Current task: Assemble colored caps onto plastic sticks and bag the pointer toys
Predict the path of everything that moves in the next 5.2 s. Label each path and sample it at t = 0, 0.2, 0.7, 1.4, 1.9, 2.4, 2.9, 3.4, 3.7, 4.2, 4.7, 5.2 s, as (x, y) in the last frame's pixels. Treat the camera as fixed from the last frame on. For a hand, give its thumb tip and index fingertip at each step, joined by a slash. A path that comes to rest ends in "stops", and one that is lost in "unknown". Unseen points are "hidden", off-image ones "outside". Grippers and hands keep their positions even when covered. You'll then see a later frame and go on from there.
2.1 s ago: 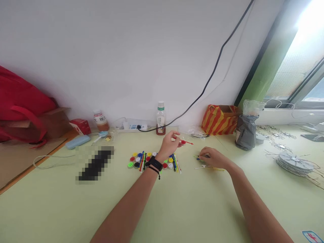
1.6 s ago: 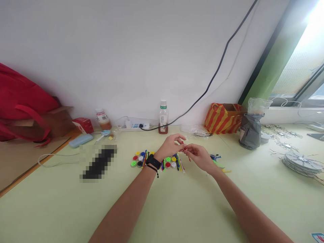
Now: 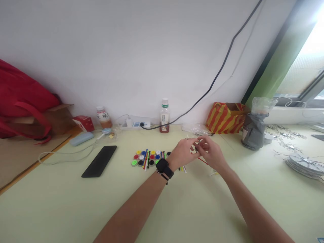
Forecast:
black cap: (195, 146) (195, 146) (194, 147) (189, 157) stops
black stick: (196, 145) (196, 148) (195, 150) (203, 159) stops
blue cap: hidden hidden hidden hidden hidden (218, 145) (193, 145) (195, 146) hidden hidden hidden hidden
blue stick: hidden hidden hidden hidden hidden (214, 147) (194, 146) (195, 150) (201, 146) (199, 152) stops
green cap: hidden hidden hidden hidden (214, 163) (214, 163) (214, 163) (214, 163) (214, 163) (214, 163) (207, 157) (198, 152)
green stick: hidden hidden hidden hidden (216, 163) (216, 163) (216, 163) (216, 163) (216, 163) (216, 163) (208, 157) (199, 150)
left hand: (200, 154)/(202, 145) (197, 150)/(198, 148) (195, 152)/(199, 148) (192, 160)/(194, 161) (190, 157)/(191, 156) (191, 149)/(191, 146) (196, 151)/(199, 145) (198, 151)/(198, 148) (197, 160)/(195, 159) (192, 166)/(191, 158) (188, 162)/(189, 158) (201, 157)/(201, 152)
right hand: (197, 144)/(198, 141) (197, 144)/(198, 140) (197, 151)/(195, 148) (205, 152)/(200, 150) (217, 160)/(214, 160) (216, 142)/(217, 144) (195, 147)/(199, 145) (196, 150)/(194, 149) (198, 149)/(199, 150) (208, 151)/(210, 152) (216, 160)/(217, 161) (202, 154)/(201, 152)

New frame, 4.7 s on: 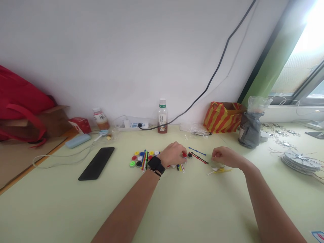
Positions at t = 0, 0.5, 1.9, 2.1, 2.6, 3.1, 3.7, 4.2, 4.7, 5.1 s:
green cap: (205, 157) (196, 151) (191, 160) stops
green stick: (207, 157) (197, 150) (200, 155) stops
white cap: (215, 169) hidden (214, 158) (211, 159) (199, 150) (195, 147) (195, 153) (190, 167) (188, 166) (187, 164)
white stick: (212, 172) (212, 172) (213, 160) (213, 159) (201, 147) (195, 144) (204, 144) hidden hidden hidden
yellow cap: (222, 170) (222, 170) hidden hidden hidden hidden hidden hidden (204, 154) (199, 147)
yellow stick: (224, 171) (224, 171) hidden hidden hidden hidden hidden hidden (204, 153) (198, 145)
left hand: (187, 161)/(187, 158) (199, 157)/(199, 152) (189, 164)/(190, 154) (194, 164)/(191, 155) (201, 152)/(203, 148) (201, 152)/(195, 148) (198, 162)/(197, 160) (190, 172)/(192, 169) (190, 166)/(191, 159) (196, 161)/(196, 151)
right hand: (214, 159)/(215, 160) (200, 153)/(199, 152) (213, 158)/(215, 161) (212, 158)/(213, 161) (201, 148)/(201, 148) (195, 148)/(193, 148) (199, 146)/(202, 146) (199, 154)/(202, 155) (204, 151)/(206, 154) (202, 144)/(202, 148)

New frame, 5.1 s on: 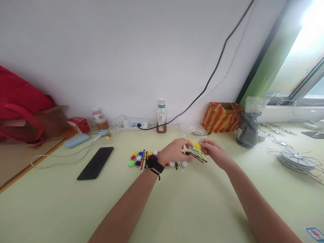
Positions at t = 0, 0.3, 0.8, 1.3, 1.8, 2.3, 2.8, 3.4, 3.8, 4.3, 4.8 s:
yellow cap: (197, 146) (198, 146) (195, 142) (191, 145) (194, 145) (197, 169) (194, 166) (191, 163) (190, 162) stops
yellow stick: (195, 144) (196, 145) (194, 148) (192, 149) (196, 145) (195, 150) (194, 152) (195, 155) (194, 158) stops
left hand: (193, 160)/(194, 150) (189, 166)/(190, 155) (198, 144)/(196, 141) (196, 141)/(193, 144) (197, 149)/(198, 148) (198, 172)/(199, 171) (196, 166)/(194, 158) (191, 159)/(194, 160) (194, 164)/(193, 160) (197, 166)/(194, 156) (200, 164)/(194, 151)
right hand: (199, 143)/(200, 147) (200, 143)/(201, 147) (193, 144)/(195, 149) (194, 145)/(191, 143) (195, 149)/(193, 149) (197, 150)/(196, 150) (195, 156)/(194, 154) (198, 159)/(196, 158) (196, 159)/(194, 159) (198, 158)/(195, 158) (198, 157)/(194, 155)

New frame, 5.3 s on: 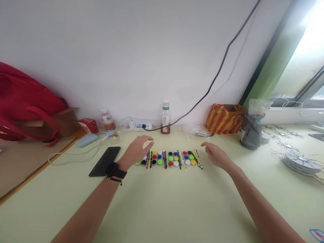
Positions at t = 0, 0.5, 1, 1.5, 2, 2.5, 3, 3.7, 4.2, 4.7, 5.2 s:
yellow cap: (193, 162) (193, 162) (193, 162) (193, 162) (193, 162) (193, 162) (193, 162) (183, 172) (174, 182) stops
left hand: (154, 142)/(155, 141) (138, 151)/(142, 148) (135, 155)/(140, 150) (137, 158)/(141, 150) (136, 157)/(139, 150) (119, 142)/(133, 142) (130, 147)/(128, 155) (168, 183)/(167, 177) (175, 188)/(176, 185) (175, 188)/(176, 185) (175, 189)/(174, 173)
right hand: (209, 150)/(203, 148) (205, 157)/(202, 151) (205, 158)/(201, 151) (202, 158)/(201, 150) (202, 158)/(201, 150) (215, 144)/(203, 143) (199, 154)/(201, 158) (186, 173)/(185, 175) (199, 162)/(205, 166) (202, 164)/(204, 168) (201, 156)/(203, 160)

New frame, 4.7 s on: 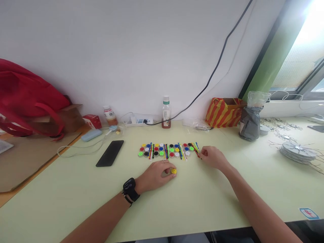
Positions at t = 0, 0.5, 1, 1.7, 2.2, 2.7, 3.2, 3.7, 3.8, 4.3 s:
yellow stick: (196, 148) (200, 148) (172, 171) (173, 169) (175, 169) (177, 170) (177, 171) (180, 172) (181, 172) (184, 172)
left hand: (175, 175)/(176, 173) (175, 176)/(174, 162) (176, 177)/(176, 169) (175, 173)/(174, 170) (175, 173)/(173, 172) (176, 177)/(175, 174) (168, 161)/(169, 158) (169, 160)/(171, 161) stops
right hand: (201, 155)/(203, 158) (200, 147)/(202, 151) (181, 172)/(182, 173) (184, 170)/(183, 170) (182, 169)/(182, 170) (184, 169)/(182, 171) (184, 167)/(183, 168) (180, 175)/(175, 164) (177, 179)/(171, 165) (181, 174)/(175, 176)

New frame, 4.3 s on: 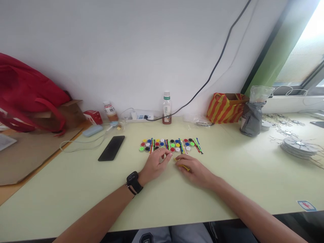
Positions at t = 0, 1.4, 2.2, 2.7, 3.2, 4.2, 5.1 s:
white cap: (188, 148) (188, 148) (188, 148) (188, 148) (188, 148) (174, 167) (175, 169)
white stick: hidden hidden (198, 145) (198, 146) (197, 147) (173, 166) (173, 167)
yellow cap: (176, 161) hidden hidden hidden hidden (213, 146) (213, 146)
yellow stick: (184, 167) hidden hidden hidden hidden (215, 147) (215, 147)
left hand: (171, 154)/(172, 158) (172, 158)/(173, 163) (172, 159)/(172, 163) (173, 159)/(172, 164) (173, 160)/(173, 165) (175, 170)/(174, 163) (177, 174)/(176, 172)
right hand: (182, 168)/(175, 170) (202, 148)/(202, 151) (202, 145)/(196, 144) (204, 147)/(197, 147) (205, 147)/(200, 147) (181, 165)/(176, 167) (184, 169)/(177, 174)

